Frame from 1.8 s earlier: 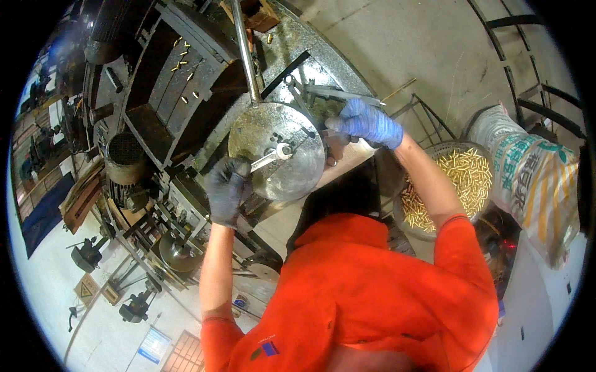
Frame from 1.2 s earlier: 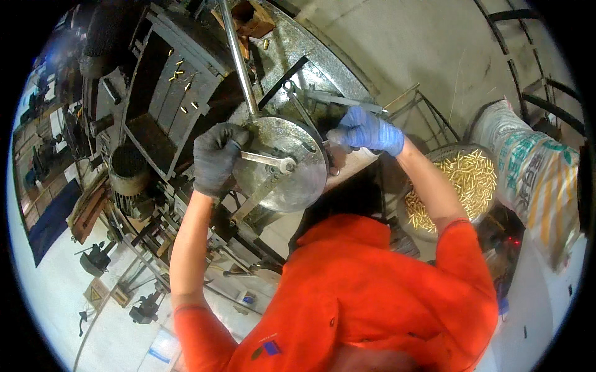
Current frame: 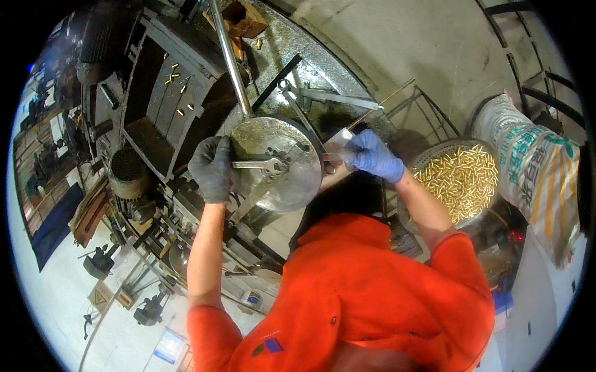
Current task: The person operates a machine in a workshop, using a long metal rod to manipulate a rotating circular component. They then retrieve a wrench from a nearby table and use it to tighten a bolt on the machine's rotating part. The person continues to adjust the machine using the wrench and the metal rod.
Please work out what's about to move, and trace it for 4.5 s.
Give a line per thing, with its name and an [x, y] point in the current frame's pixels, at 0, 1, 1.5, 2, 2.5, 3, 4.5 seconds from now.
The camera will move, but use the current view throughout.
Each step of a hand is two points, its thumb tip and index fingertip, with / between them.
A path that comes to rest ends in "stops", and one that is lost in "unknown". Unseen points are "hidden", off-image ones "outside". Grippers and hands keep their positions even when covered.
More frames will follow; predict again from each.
silver combination wrench: [251, 165] [254, 169] [251, 161] [254, 165] [252, 161] [251, 163] [287, 140]
left hand: [224, 140]/[221, 140] [224, 147]/[224, 148] [227, 131]/[225, 130] [225, 140]/[224, 139] [224, 130]/[223, 130] [224, 131]/[223, 132] [326, 94]/[331, 84]
right hand: [336, 155]/[344, 164] [341, 162]/[350, 168] [337, 163]/[349, 166] [344, 162]/[354, 169] [346, 154]/[353, 163] [334, 155]/[333, 155] [330, 154]/[339, 155]

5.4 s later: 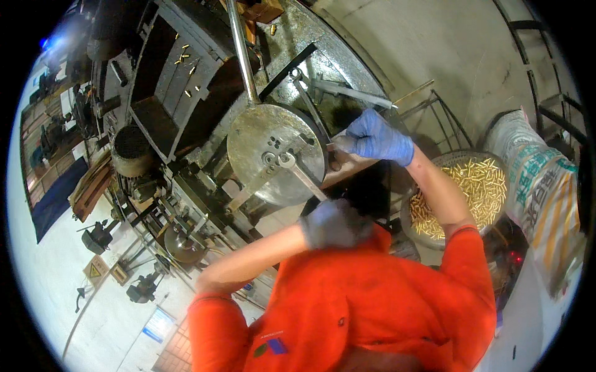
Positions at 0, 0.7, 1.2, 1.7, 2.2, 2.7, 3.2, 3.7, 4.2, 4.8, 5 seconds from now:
silver combination wrench: [307, 181] [264, 172] [254, 145] [255, 148] [254, 149] [257, 150] [255, 149] [248, 165] [285, 157] stops
left hand: [359, 229]/[368, 220] [253, 187]/[266, 189] [254, 170]/[263, 157] [242, 155]/[254, 137] [241, 155]/[253, 139] [239, 154]/[253, 138] [238, 147]/[250, 131] [236, 172]/[239, 162] [281, 165]/[282, 145] stops
right hand: [340, 143]/[353, 147] [340, 144]/[346, 150] [338, 145]/[349, 155] [334, 152]/[354, 160] [338, 143]/[355, 151] [322, 132]/[352, 138] [326, 134]/[344, 140] [336, 134]/[353, 138] [337, 143]/[355, 153] [335, 153]/[348, 161] [340, 148]/[353, 157]

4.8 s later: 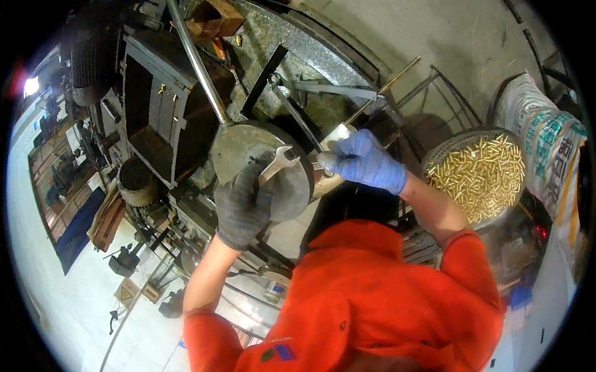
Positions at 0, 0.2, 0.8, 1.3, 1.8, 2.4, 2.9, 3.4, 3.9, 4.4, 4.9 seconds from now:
silver combination wrench: [266, 173] [265, 172] [263, 173] [263, 172] [263, 172] [266, 176] [259, 171] [260, 170] [261, 170] [250, 177] [274, 175]
left hand: [269, 179]/[263, 164] [269, 179]/[262, 167] [270, 179]/[262, 166] [270, 178]/[263, 165] [271, 178]/[263, 165] [271, 180]/[266, 169] [268, 180]/[264, 172] [270, 178]/[265, 171] [271, 179]/[265, 171] [263, 188]/[255, 176] [267, 186]/[268, 171]
right hand: [321, 161]/[340, 165] [326, 155]/[346, 159] [323, 146]/[348, 155] [318, 157]/[335, 163] [315, 162]/[328, 165] [323, 157]/[340, 160] [329, 169]/[352, 170] [323, 170]/[345, 169] [314, 156]/[336, 162] [307, 149]/[337, 160] [309, 150]/[340, 155]

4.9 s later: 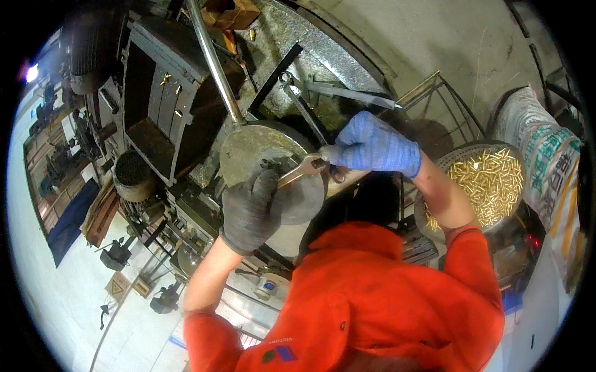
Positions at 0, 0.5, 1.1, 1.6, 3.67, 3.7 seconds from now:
silver combination wrench: [286, 179] [252, 184] [274, 206] [273, 203] [244, 166] [243, 166]
left hand: [278, 190]/[280, 174] [254, 200]/[251, 185] [275, 218]/[280, 210] [274, 214]/[281, 214] [224, 170]/[237, 164] [224, 171]/[237, 164]
right hand: [326, 155]/[354, 162] [326, 156]/[345, 164] [325, 154]/[350, 167] [325, 154]/[352, 167] [330, 181]/[353, 173] [330, 179]/[353, 171]

